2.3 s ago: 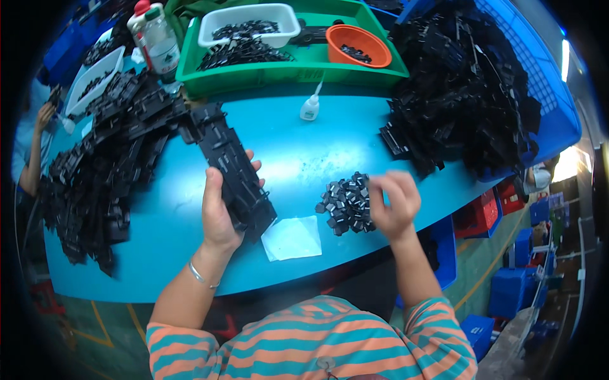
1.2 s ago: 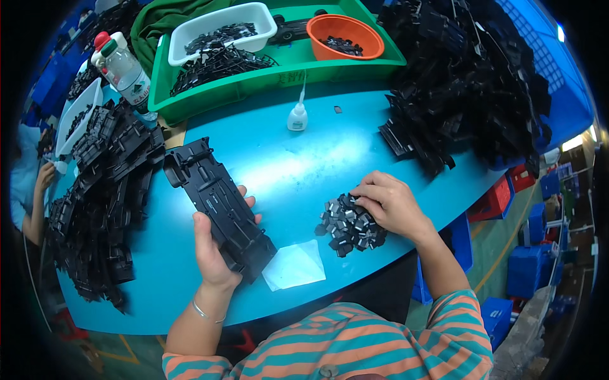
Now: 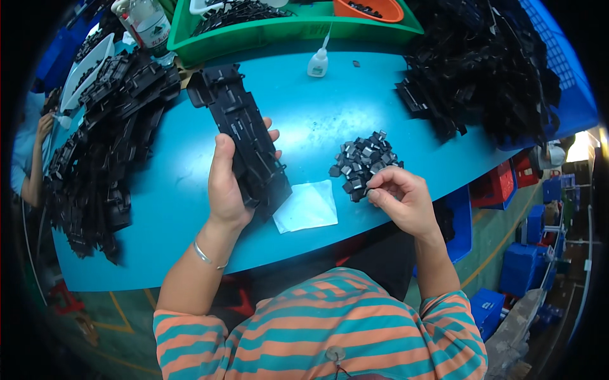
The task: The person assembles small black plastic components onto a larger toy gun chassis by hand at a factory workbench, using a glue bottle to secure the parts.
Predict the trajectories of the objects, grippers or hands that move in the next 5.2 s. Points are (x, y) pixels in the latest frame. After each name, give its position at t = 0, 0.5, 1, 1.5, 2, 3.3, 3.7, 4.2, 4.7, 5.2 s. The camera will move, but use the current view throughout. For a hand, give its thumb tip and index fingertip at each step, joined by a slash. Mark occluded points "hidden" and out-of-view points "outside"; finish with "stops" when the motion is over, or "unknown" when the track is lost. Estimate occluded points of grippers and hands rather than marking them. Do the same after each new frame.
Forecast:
long black plastic chassis: (242, 139) (244, 138) (245, 139) (246, 137) (248, 136) (252, 142) (254, 142) (258, 143) (262, 141) (265, 138)
small black plastic tab: (368, 191) (345, 204) (341, 211) (326, 220) (331, 217) (331, 220) (332, 219) (325, 215) (360, 194) (371, 200)
left hand: (216, 130)/(257, 116) (216, 129)/(256, 115) (221, 130)/(257, 116) (225, 129)/(259, 119) (227, 129)/(263, 119) (229, 132)/(266, 120) unknown
right hand: (372, 192)/(368, 183) (357, 204)/(350, 197) (348, 212)/(347, 207) (341, 220)/(336, 216) (341, 216)/(342, 213) (352, 225)/(338, 217) (342, 220)/(340, 216) (341, 218)/(338, 214) (363, 195)/(358, 195) (371, 201)/(366, 203)

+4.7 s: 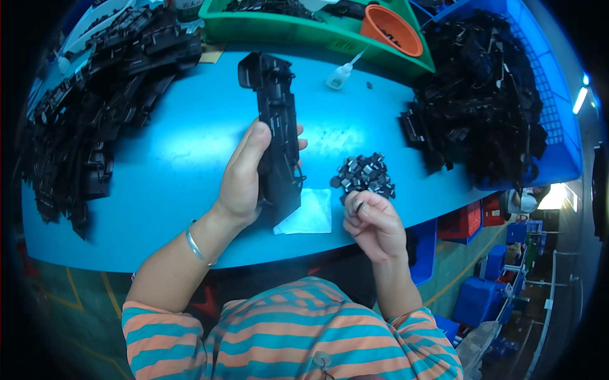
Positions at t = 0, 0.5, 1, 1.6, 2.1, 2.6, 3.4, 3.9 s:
long black plastic chassis: (279, 136) (282, 134) (283, 131) (285, 133) (283, 132) (288, 135) (293, 137) (295, 139)
small black plastic tab: (359, 207) (369, 213) (318, 221) (318, 222) (322, 222) (322, 208) (293, 219) (287, 220)
left hand: (255, 120)/(293, 120) (258, 121)/(295, 120) (267, 118)/(296, 123) (266, 119)/(299, 124) (260, 119)/(297, 120) (270, 126)/(299, 125) (281, 131)/(307, 125) (282, 136)/(308, 127)
right hand: (363, 208)/(357, 207) (370, 215)/(364, 216) (331, 224)/(332, 222) (329, 226)/(332, 224) (331, 225)/(332, 220) (327, 205)/(320, 204) (299, 223)/(297, 217) (296, 222)/(293, 220)

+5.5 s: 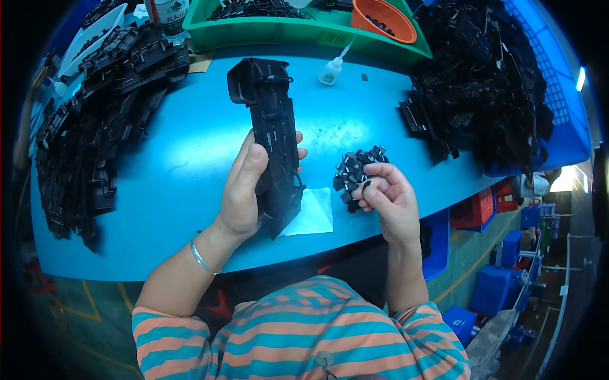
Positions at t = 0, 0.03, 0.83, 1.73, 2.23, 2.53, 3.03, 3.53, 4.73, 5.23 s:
small black plastic tab: (366, 187) (363, 190) (323, 219) (324, 228) (319, 221) (322, 218) (321, 220) (342, 220) (324, 224) (320, 221)
right hand: (367, 184)/(365, 177) (364, 188)/(364, 180) (337, 227)/(331, 220) (336, 236)/(331, 228) (331, 224)/(330, 221) (330, 221)/(329, 219) (331, 219)/(332, 219) (345, 218)/(345, 216) (336, 226)/(337, 226) (332, 226)/(334, 224)

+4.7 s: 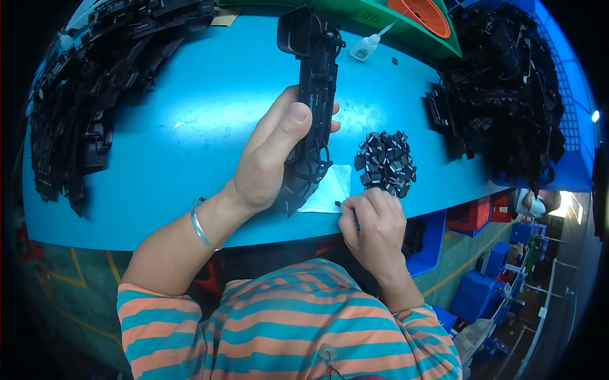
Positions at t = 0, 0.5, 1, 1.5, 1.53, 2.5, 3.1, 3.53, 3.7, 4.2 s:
long black plastic chassis: hidden (319, 105) (312, 107) (308, 107) (309, 107) (308, 115) (312, 115) (297, 100) (165, 62) hidden
small black plastic tab: (338, 203) (334, 200) (387, 192) (381, 196) (379, 197) (331, 201) (327, 200) hidden hidden hidden
right hand: (350, 208)/(352, 208) (347, 208)/(350, 206) (393, 194)/(383, 198) (387, 195)/(381, 195) (383, 195)/(379, 193) (343, 205)/(344, 199) (337, 205)/(339, 197) (341, 203)/(349, 193) (384, 167)/(390, 157) (382, 64)/(390, 66)

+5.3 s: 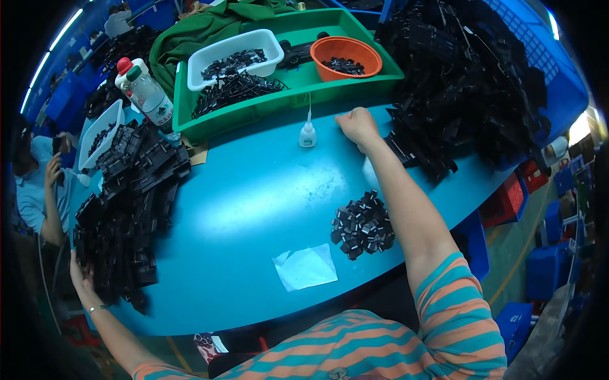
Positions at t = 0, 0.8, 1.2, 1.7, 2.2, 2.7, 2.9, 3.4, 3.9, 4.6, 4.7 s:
small black plastic tab: hidden (409, 195) (431, 208) (411, 250) (389, 262) (386, 260) (388, 261) (383, 264) stops
left hand: (70, 251)/(78, 252) (62, 239)/(60, 229) (90, 215)/(86, 199) (320, 258)/(301, 211) (382, 263)/(359, 219) (379, 264)/(359, 222) (381, 262)/(358, 223) (377, 264)/(358, 228) (376, 262)/(358, 233) stops
right hand: (336, 121)/(342, 126) (407, 194)/(416, 191) (427, 207)/(435, 205) (403, 247)/(415, 237) (385, 262)/(397, 253) (382, 263)/(397, 252) (386, 259)/(399, 248) (379, 263)/(392, 248) (382, 258)/(394, 240) (382, 267)/(385, 261) (382, 266)/(385, 262)

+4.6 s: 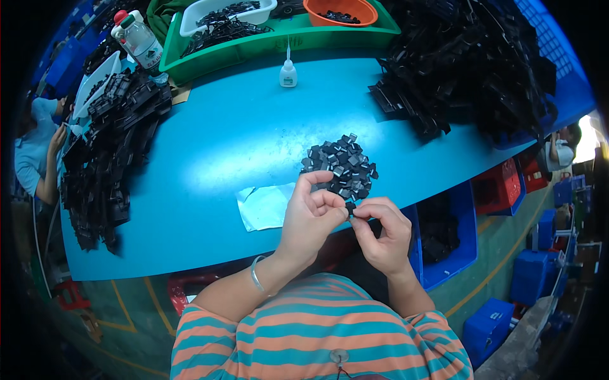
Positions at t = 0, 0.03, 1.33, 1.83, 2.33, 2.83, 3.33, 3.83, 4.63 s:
small black plastic tab: (350, 207) (350, 207) (349, 212) (347, 212) (346, 211) (340, 205) (406, 135) (372, 161) (297, 217)
long black plastic chassis: (402, 110) (402, 110) (402, 110) (402, 110) (402, 110) (402, 110) (404, 112) (380, 96) (205, 139)
left hand: (345, 212)/(330, 177) (346, 212)/(330, 177) (344, 212)/(328, 179) (340, 210)/(323, 181) (339, 209)/(325, 182) (300, 205)/(288, 181) (339, 149)/(339, 131) (389, 102)/(387, 109) (185, 128)/(219, 112)
right hand: (356, 218)/(359, 211) (356, 218)/(359, 212) (350, 223)/(351, 212) (353, 219)/(357, 211) (351, 218)/(354, 212) (348, 207)/(345, 203) (412, 136)/(413, 134) (408, 138)/(408, 137) (307, 216)/(307, 214)

